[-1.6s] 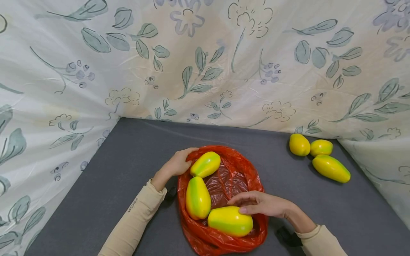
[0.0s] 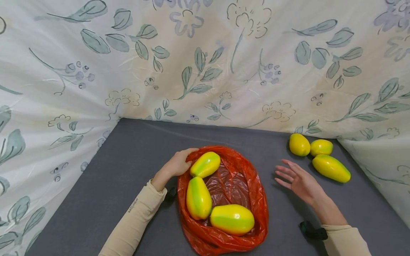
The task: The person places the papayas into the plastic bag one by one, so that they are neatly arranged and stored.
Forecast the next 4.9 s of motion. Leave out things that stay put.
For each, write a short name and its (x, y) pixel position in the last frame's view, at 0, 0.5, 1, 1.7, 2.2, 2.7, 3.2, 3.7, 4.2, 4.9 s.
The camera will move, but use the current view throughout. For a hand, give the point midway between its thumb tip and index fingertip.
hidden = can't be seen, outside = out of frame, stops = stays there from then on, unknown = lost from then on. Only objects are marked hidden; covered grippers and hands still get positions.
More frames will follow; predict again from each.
right hand: (287, 162) (314, 162) (331, 167) (357, 179) (364, 177) (359, 171) (356, 170) (355, 174) (351, 174) (346, 173)

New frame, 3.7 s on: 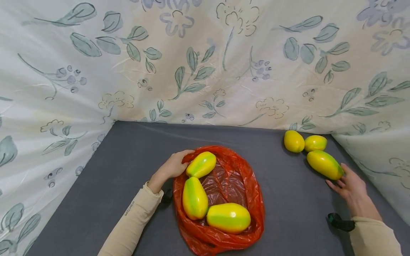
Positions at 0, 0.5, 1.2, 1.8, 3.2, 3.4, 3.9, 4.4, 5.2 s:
yellow-green papaya: (325, 165) (321, 164) (319, 164) (320, 164) (302, 157) (296, 157) (285, 155) (270, 154) (248, 158)
right hand: (347, 165) (344, 165) (339, 164) (334, 162) (310, 154) (305, 153) (294, 151) (279, 150) (258, 152)

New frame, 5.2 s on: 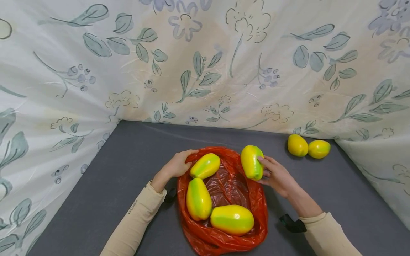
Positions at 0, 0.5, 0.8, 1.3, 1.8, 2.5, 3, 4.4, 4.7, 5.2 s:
yellow-green papaya: (252, 162) (238, 166) (232, 167) (229, 167) (226, 169) stops
right hand: (263, 156) (246, 161) (240, 161) (237, 161) (235, 167) (236, 166) (246, 163) (306, 152) (308, 151) (311, 149)

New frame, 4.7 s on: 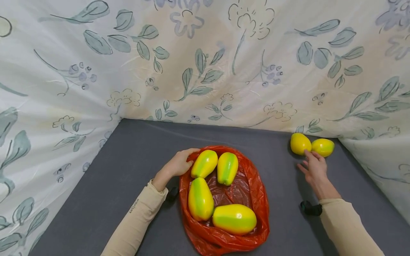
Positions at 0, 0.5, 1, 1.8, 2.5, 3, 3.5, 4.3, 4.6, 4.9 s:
yellow-green papaya: (300, 144) (300, 144) (300, 144) (297, 143) (294, 142) (295, 142) (296, 143) (292, 142) (289, 145) (287, 146)
right hand: (312, 149) (314, 148) (313, 144) (306, 142) (304, 141) (304, 143) (306, 143) (302, 142) (301, 144) (299, 147)

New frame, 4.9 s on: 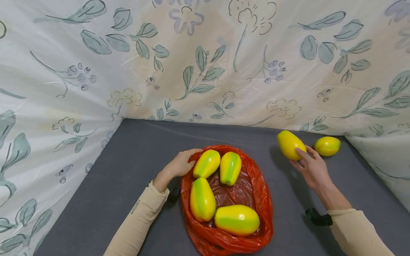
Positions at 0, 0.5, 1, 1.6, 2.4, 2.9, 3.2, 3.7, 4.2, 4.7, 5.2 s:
yellow-green papaya: (291, 145) (282, 153) (272, 159) (262, 170) (251, 187) (247, 192) (244, 193) (241, 194) (243, 195) (240, 196) (235, 194)
right hand: (303, 146) (294, 153) (285, 159) (275, 168) (264, 182) (258, 185) (254, 187) (253, 187) (256, 187) (255, 189) (250, 191)

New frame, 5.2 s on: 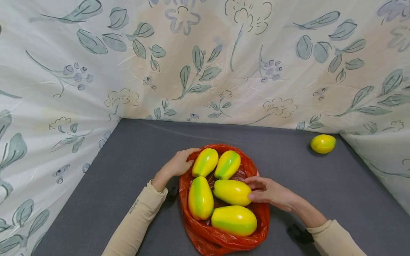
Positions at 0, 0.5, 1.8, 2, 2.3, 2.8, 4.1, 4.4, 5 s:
right hand: (247, 189) (243, 189) (266, 160) (278, 152) (292, 148) (311, 145) (337, 142) (335, 141) (333, 139)

